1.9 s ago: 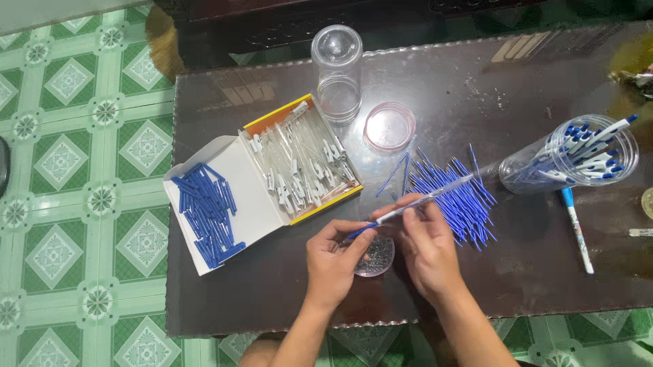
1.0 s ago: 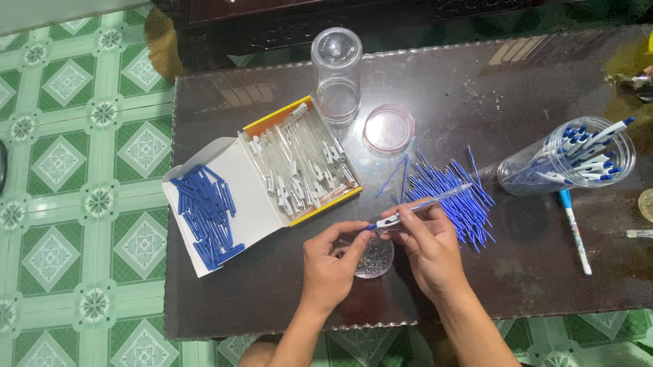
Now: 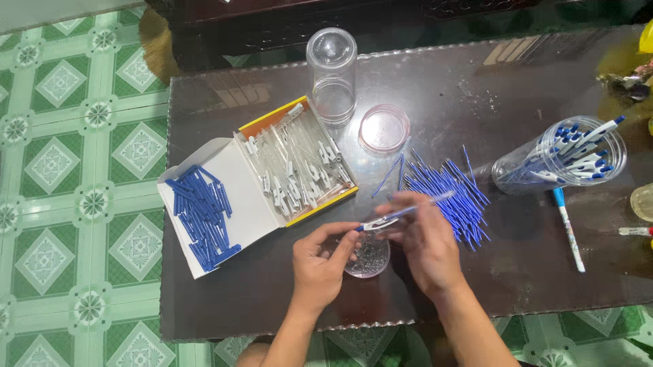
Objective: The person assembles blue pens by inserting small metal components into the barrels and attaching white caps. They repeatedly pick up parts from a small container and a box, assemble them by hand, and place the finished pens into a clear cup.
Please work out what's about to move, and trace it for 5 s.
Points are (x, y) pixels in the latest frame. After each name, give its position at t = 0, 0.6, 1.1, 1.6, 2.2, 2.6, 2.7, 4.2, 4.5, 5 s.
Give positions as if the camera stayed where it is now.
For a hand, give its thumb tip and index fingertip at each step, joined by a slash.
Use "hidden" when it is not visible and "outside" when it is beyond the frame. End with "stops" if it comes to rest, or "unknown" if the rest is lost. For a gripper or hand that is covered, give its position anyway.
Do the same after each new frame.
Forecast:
thin blue ink refill: hidden hidden hidden (406, 219) (394, 207) hidden hidden (387, 210) (381, 218) (378, 219)
left hand: (355, 234)/(358, 227) (352, 233)/(353, 225) (350, 228)/(351, 226) (353, 234)/(357, 228) (293, 222)/(296, 221) (272, 224)/(276, 221) (256, 221)/(260, 218) (341, 253)/(338, 242) (342, 253)/(339, 241) (346, 246)/(343, 237)
right hand: (422, 205)/(393, 199) (428, 205)/(408, 212) (386, 225)/(378, 209) (586, 171)/(550, 145) (399, 218)/(406, 220) (350, 187)/(356, 184) (312, 161)/(316, 147) (392, 226)/(387, 213) (387, 231)/(380, 219) (381, 232)/(376, 221)

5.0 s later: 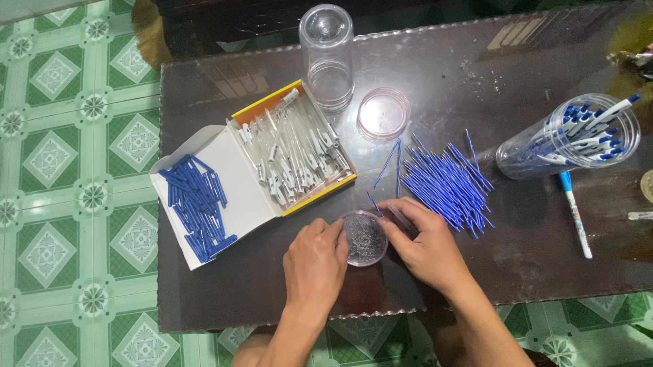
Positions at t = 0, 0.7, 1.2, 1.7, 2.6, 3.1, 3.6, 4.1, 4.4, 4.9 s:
thin blue ink refill: (377, 208) (375, 207) (374, 207) (368, 212) (357, 222) (336, 246) (348, 247) (344, 239) (341, 233) (383, 206)
clear pen barrel with white clip: (402, 219) (400, 219) (399, 219) (395, 223) (387, 228) (425, 198) (408, 206) (374, 215) (390, 207) (451, 181)
left hand: (345, 236)/(342, 227) (343, 235)/(345, 223) (346, 228)/(341, 230) (337, 224)/(334, 223) (359, 231)/(360, 232) (350, 230)/(352, 239) (358, 239)/(358, 245) (351, 236)/(347, 232) (362, 226)/(354, 217) (210, 213)/(200, 215)
right hand: (380, 221)/(375, 210) (380, 221)/(373, 211) (378, 221)/(372, 211) (377, 230)/(368, 217) (364, 235)/(361, 239) (440, 190)/(438, 179) (420, 196)/(421, 188) (360, 232)/(350, 226) (376, 219)/(371, 211) (439, 189)/(433, 182)

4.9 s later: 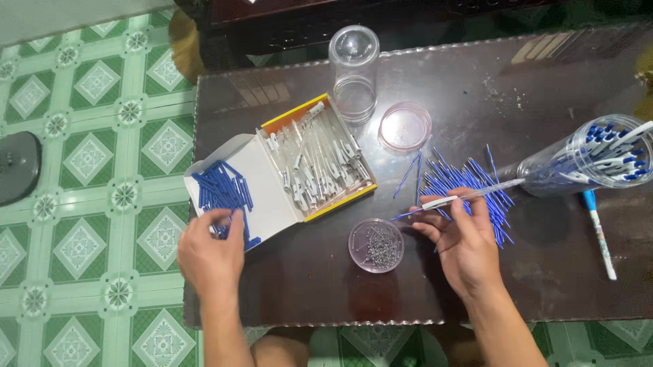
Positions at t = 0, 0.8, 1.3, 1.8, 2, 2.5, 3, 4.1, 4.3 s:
clear pen barrel with white clip: (472, 194) (466, 194) (466, 193) (458, 195) (459, 194) (456, 195) (423, 206) hidden hidden
blue pen plunger: hidden hidden (275, 219) (376, 236) (379, 234) (378, 235) (380, 231) hidden hidden
left hand: (238, 215)/(229, 216) (249, 229)/(248, 226) (274, 223)/(272, 221) (366, 246)/(361, 244) (367, 244)/(363, 240) (367, 244)/(362, 240) (384, 237)/(382, 231) (368, 239)/(366, 231) (353, 232)/(352, 226)
right hand: (460, 201)/(454, 194) (453, 202)/(447, 193) (449, 201)/(446, 196) (447, 204)/(442, 198) (450, 202)/(443, 196) (445, 205)/(438, 199) (410, 218)/(403, 214) (598, 169)/(564, 142) (452, 188)/(444, 183)

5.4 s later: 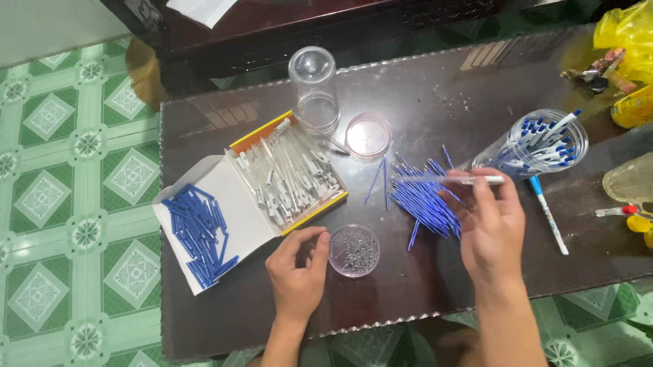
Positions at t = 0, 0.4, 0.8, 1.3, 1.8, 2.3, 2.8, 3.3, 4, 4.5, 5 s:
clear pen barrel with white clip: (449, 179) (415, 208) (418, 203) (413, 200) (394, 231) (384, 234) (383, 230) (418, 204) (407, 200) (376, 219) (377, 221)
thin blue ink refill: hidden hidden hidden hidden hidden (351, 236) (353, 230) (329, 228) (340, 250) (333, 250) (358, 234)
left hand: (325, 236)/(326, 235) (350, 233)/(350, 233) (340, 230)/(341, 229) (340, 256)/(338, 254) (335, 230)/(333, 214) (337, 228)/(343, 224) (352, 237)/(360, 238) (328, 234)/(334, 237) (349, 245)/(352, 250) (344, 255)/(339, 236) (352, 255)/(342, 241)
right hand: (481, 180)/(476, 177) (405, 216)/(405, 206) (406, 212)/(411, 210) (404, 209)/(412, 210) (369, 244)/(362, 230) (359, 243)/(356, 242) (358, 240)/(353, 221) (427, 193)/(409, 193) (399, 211)/(400, 198) (364, 229)/(368, 221) (364, 232)/(365, 221)

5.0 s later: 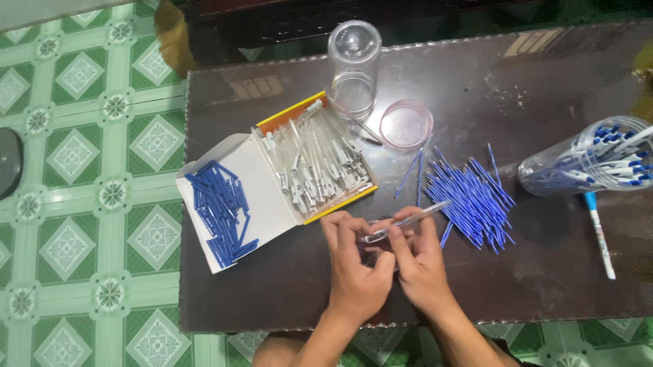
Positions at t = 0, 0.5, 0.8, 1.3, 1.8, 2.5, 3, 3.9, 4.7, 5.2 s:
clear pen barrel with white clip: (408, 220) (470, 198) (464, 198) (458, 200) (456, 202) (427, 211) (439, 208) (419, 217) (422, 209) hidden
thin blue ink refill: (385, 231) (410, 218) (401, 218) (399, 225) (399, 226) hidden hidden hidden hidden hidden
left hand: (378, 253)/(368, 238) (240, 226)/(232, 226) (245, 223)/(241, 222) (376, 242)/(377, 239) (379, 239)/(379, 236) (385, 239)/(383, 238) (386, 244)/(384, 242) (377, 244)/(372, 246) (381, 244)/(374, 237) (373, 237)/(371, 234)
right hand: (392, 231)/(394, 219) (460, 202)/(465, 192) (454, 202)/(459, 192) (444, 206)/(447, 196) (441, 210)/(445, 199) (410, 219)/(412, 211) (426, 215)/(425, 210) (424, 214)/(402, 218) (406, 216)/(391, 223) (578, 170)/(541, 161)

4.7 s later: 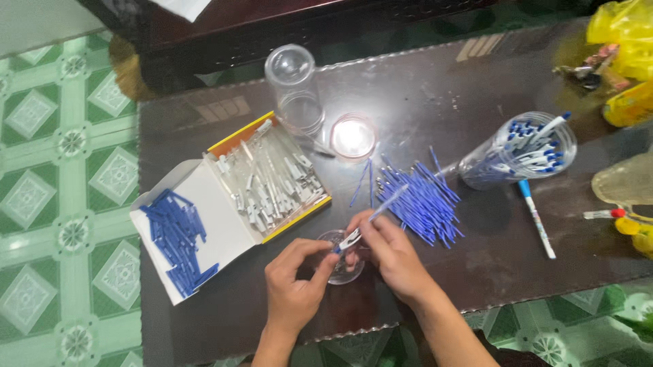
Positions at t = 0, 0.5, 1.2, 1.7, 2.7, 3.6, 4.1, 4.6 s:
clear pen barrel with white clip: hidden hidden (313, 191) (450, 200) (388, 227) (428, 196) (418, 187) (346, 238)
thin blue ink refill: (359, 185) (359, 185) (359, 185) (359, 185) (359, 211) (320, 218) (308, 209) (280, 203)
left hand: (336, 255)/(330, 249) (329, 249)/(328, 246) (344, 272)/(315, 288) (323, 249)/(318, 252) (337, 244)/(332, 234) (295, 236)/(297, 235) (293, 235)/(299, 231) (277, 232)/(281, 223)
right hand: (360, 224)/(348, 233) (498, 166)/(467, 161) (308, 193)/(318, 192) (446, 202)/(439, 199) (375, 230)/(382, 242) (438, 194)/(438, 190) (401, 219)/(401, 211) (349, 251)/(347, 243)

